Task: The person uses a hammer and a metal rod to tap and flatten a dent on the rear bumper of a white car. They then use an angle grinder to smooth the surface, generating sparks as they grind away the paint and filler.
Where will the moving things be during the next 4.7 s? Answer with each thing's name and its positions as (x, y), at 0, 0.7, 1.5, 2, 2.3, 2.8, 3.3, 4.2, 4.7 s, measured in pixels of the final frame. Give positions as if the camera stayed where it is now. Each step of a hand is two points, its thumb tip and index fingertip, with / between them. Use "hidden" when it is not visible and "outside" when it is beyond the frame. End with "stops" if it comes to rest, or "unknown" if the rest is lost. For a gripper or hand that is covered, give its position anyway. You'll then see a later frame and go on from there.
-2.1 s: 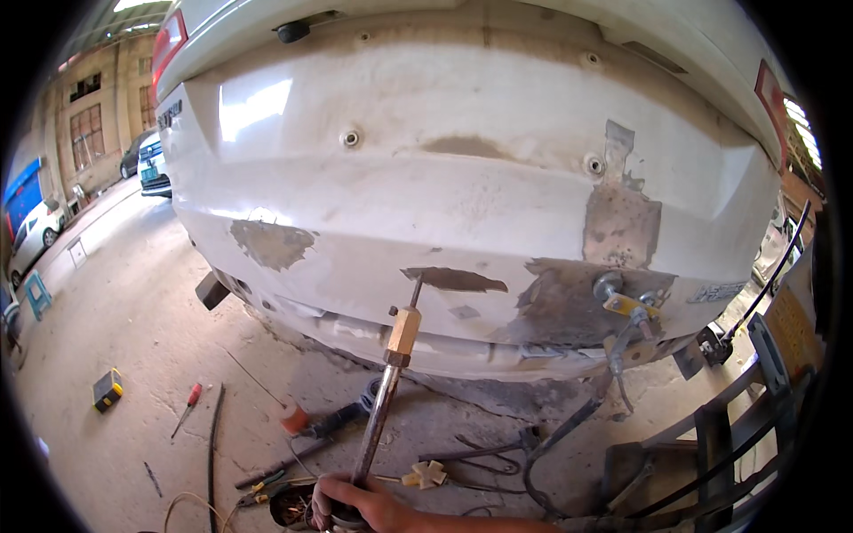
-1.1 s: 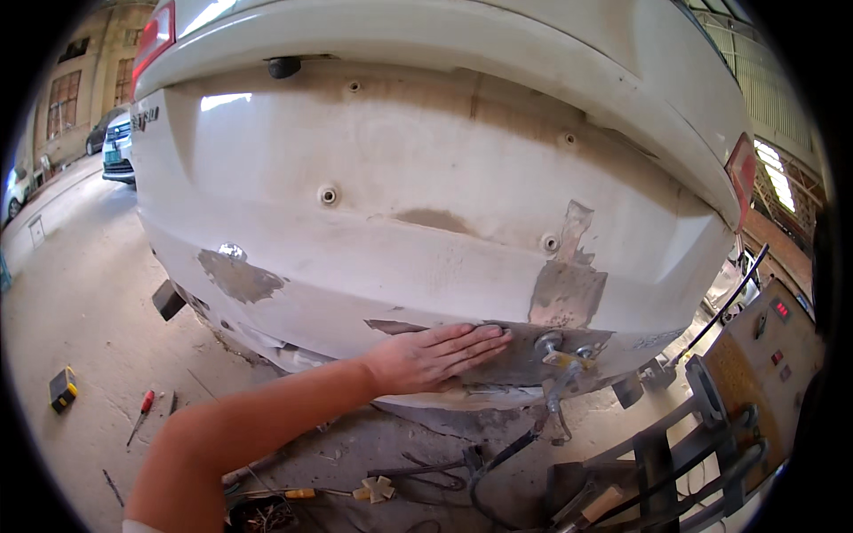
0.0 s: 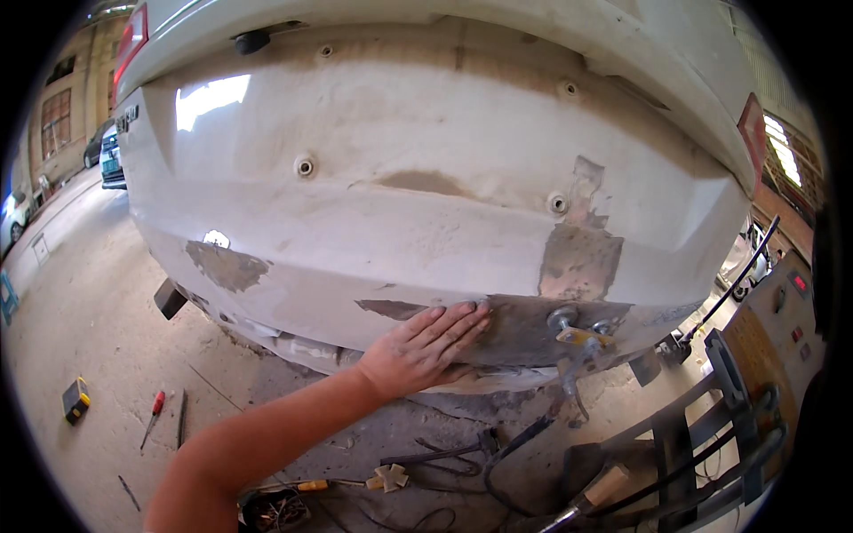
slide-hammer dent puller with brass tip and blue grip: (556, 524) (491, 518) (379, 462) (388, 462) stops
left hand: (466, 369)/(476, 317) (441, 416)/(442, 356) outside outside outside outside outside outside unknown
right hand: outside (434, 520)/outside (336, 484)/(341, 529) (342, 477)/(330, 513) (344, 478)/(328, 514) (347, 478)/(348, 523) (331, 488)/(334, 521) (339, 485)/(325, 513) (347, 475)/(352, 515)

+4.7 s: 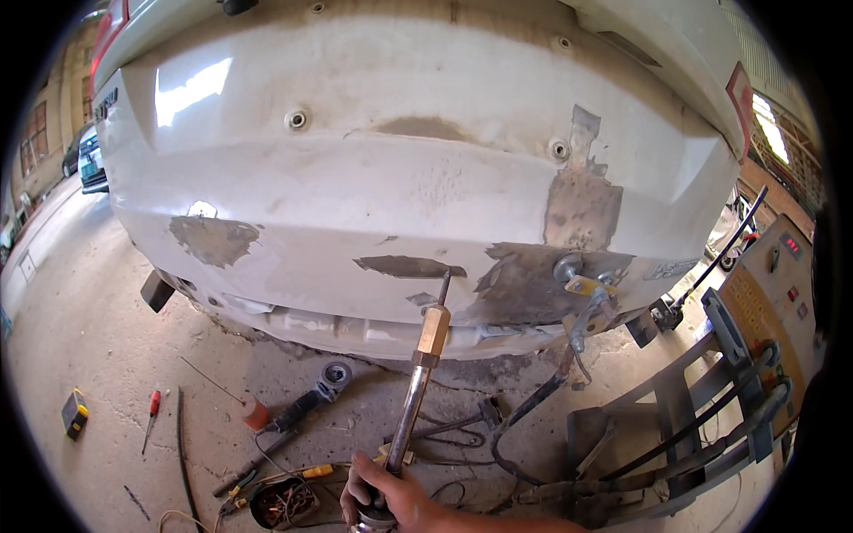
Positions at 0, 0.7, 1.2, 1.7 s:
right hand: (358, 455)/(367, 498) (574, 397)/(574, 380) (535, 383)/(530, 377) (454, 442)/(466, 426)

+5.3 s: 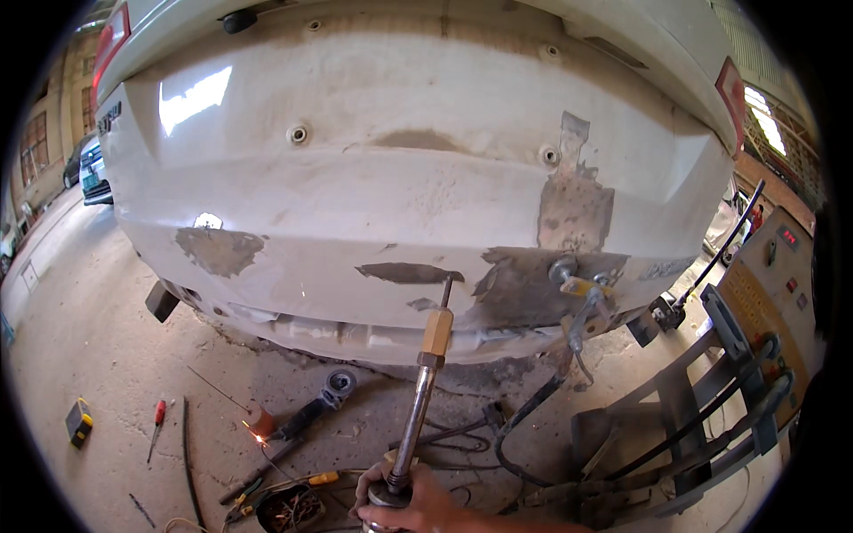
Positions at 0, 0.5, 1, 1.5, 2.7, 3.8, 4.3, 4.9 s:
slide-hammer dent puller with brass tip and blue grip: (409, 440) (406, 444) (403, 442) (418, 484) (432, 482) (429, 471) stops
steel body hammer: hidden hidden hidden hidden outside hidden hidden (478, 431)
right hand: (363, 519)/(370, 507) (360, 531)/(364, 515) (356, 521)/(360, 526) outside (466, 502)/(452, 504) outside outside (437, 455)/(448, 435)

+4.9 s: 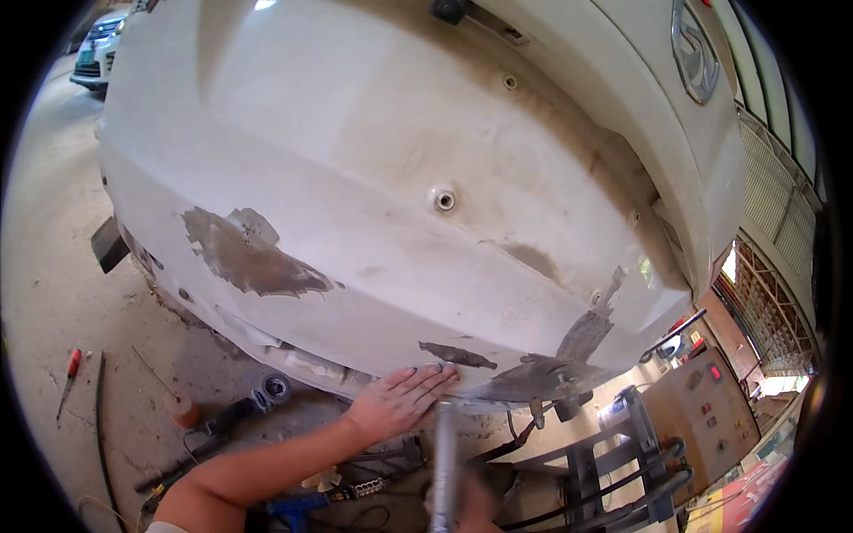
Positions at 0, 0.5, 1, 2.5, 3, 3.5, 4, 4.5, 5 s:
steel body hammer: (445, 480) (339, 496) (375, 489) (413, 440) (424, 434) (419, 453) (417, 456) (423, 442) (437, 433)
left hand: (437, 408)/(450, 374) (445, 396)/(453, 356) (465, 375)/(466, 319) (372, 398)/(366, 354) (368, 389)/(368, 352) (370, 391)/(368, 351) (372, 395)/(368, 354) (363, 389)/(363, 351) (375, 399)/(368, 355)
right hand: (424, 501)/(436, 485) (346, 515)/(357, 492) (377, 505)/(374, 489) (411, 450)/(392, 436) (397, 444)/(393, 433) (400, 454)/(395, 441) (400, 452)/(396, 442) (404, 446)/(397, 437) (410, 447)/(399, 443)

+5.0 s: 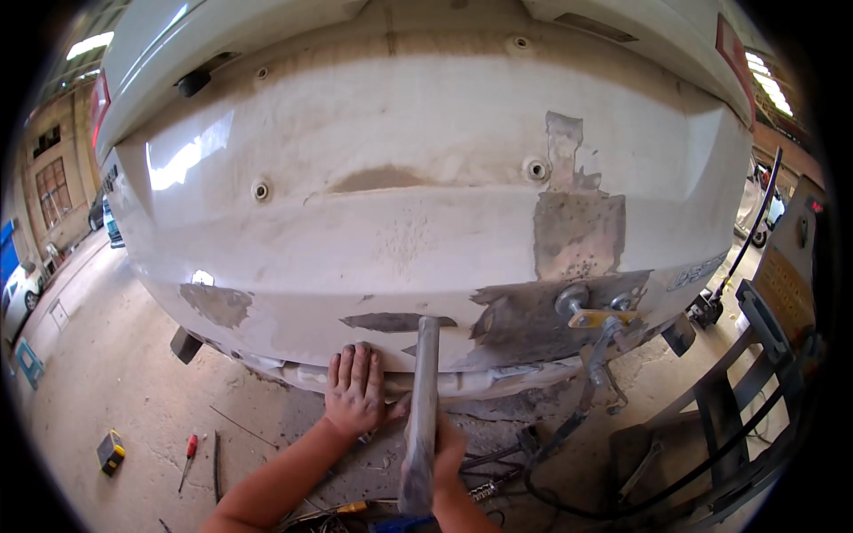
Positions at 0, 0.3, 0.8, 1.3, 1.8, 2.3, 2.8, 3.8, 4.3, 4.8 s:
steel body hammer: (422, 417) (427, 418) (428, 416) (406, 441) (387, 420) (375, 418) (363, 432) (387, 431) (396, 423) (400, 413)
left hand: (407, 396)/(372, 353) (407, 396)/(373, 353) (406, 394)/(372, 352) (426, 383)/(384, 333) (418, 400)/(398, 357) (417, 395)/(398, 356) (418, 398)/(398, 358) (402, 396)/(392, 361) (407, 395)/(393, 357) (409, 398)/(393, 360)
right hand: (408, 438)/(407, 435) (412, 435)/(411, 435) (411, 430)/(412, 429) (393, 449)/(403, 442) (379, 436)/(389, 425) (379, 438)/(386, 429) (372, 439)/(382, 434) (391, 439)/(399, 433) (390, 433)/(399, 428) (391, 430)/(400, 427)

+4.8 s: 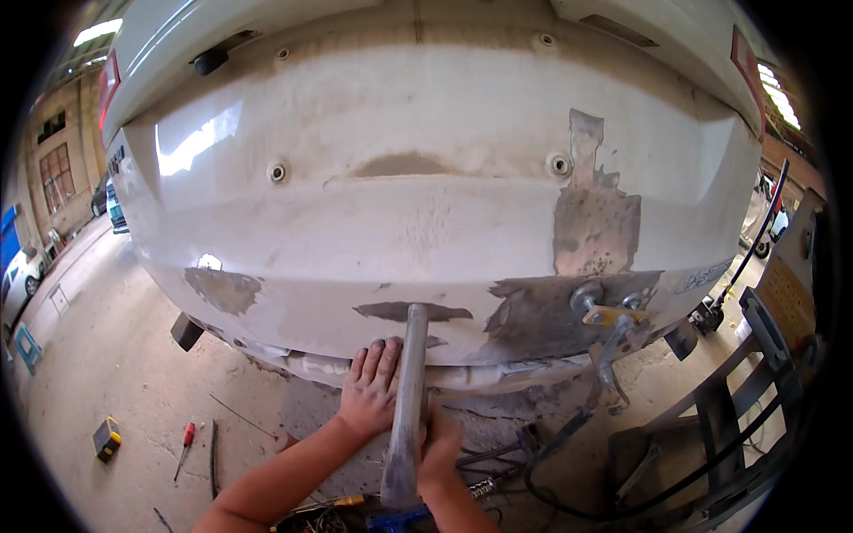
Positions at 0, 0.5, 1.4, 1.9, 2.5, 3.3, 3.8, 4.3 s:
steel body hammer: (408, 406) (424, 422) (443, 427) (474, 443) (420, 458) (444, 468) (442, 467) (403, 438)
left hand: (414, 391)/(399, 352) (408, 388)/(399, 351) (422, 392)/(405, 349) (454, 357)/(405, 300) (450, 397)/(424, 350) (439, 374)/(471, 335) (434, 364)/(475, 338) (374, 354)/(396, 304)
right hand: (398, 424)/(407, 421) (412, 429)/(418, 425) (433, 427)/(433, 427) (438, 459)/(451, 438) (408, 471)/(418, 451) (437, 503)/(436, 458) (442, 474)/(436, 455) (407, 450)/(418, 438)

